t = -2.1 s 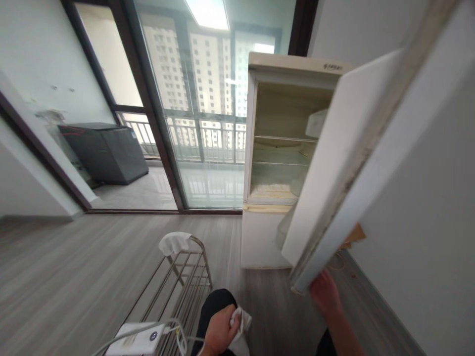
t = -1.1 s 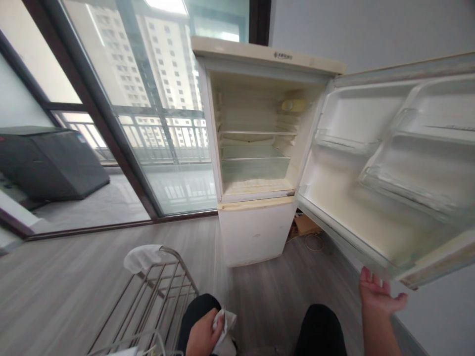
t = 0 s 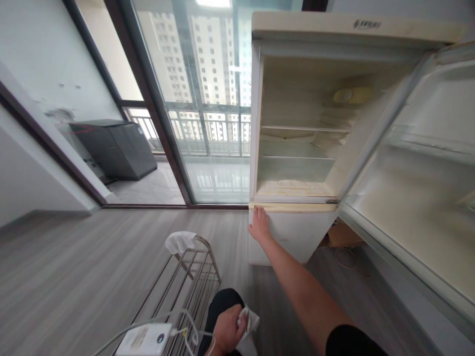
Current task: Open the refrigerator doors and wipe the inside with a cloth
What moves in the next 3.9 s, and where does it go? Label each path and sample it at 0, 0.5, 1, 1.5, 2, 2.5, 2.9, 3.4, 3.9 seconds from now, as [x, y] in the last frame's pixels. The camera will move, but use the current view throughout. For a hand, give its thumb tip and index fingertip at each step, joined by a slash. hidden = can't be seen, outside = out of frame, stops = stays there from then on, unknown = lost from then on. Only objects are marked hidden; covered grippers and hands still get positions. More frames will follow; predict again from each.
upper refrigerator door with shelves: [427, 178] [427, 178] [427, 178] [427, 178] [427, 178] [427, 178] outside outside outside
lower freezer door: [289, 235] [290, 237] [289, 237] [305, 272] [360, 300] [382, 298] [403, 309] stops
white cloth: [248, 327] [247, 332] [245, 327] [249, 332] [256, 333] [255, 334] [253, 337] [252, 338] [320, 349]
left hand: [244, 314]/[242, 322] [243, 316]/[240, 324] [241, 314]/[239, 322] [246, 317]/[242, 325] [255, 318]/[248, 326] [254, 320]/[247, 327] [249, 320]/[243, 328] [250, 319]/[243, 327] [317, 343]/[316, 350]
right hand: [252, 223]/[256, 207] [247, 220]/[253, 210] [249, 220]/[254, 214] [290, 295]/[295, 284] outside/[409, 350] outside/[473, 347] outside outside outside/[309, 345]

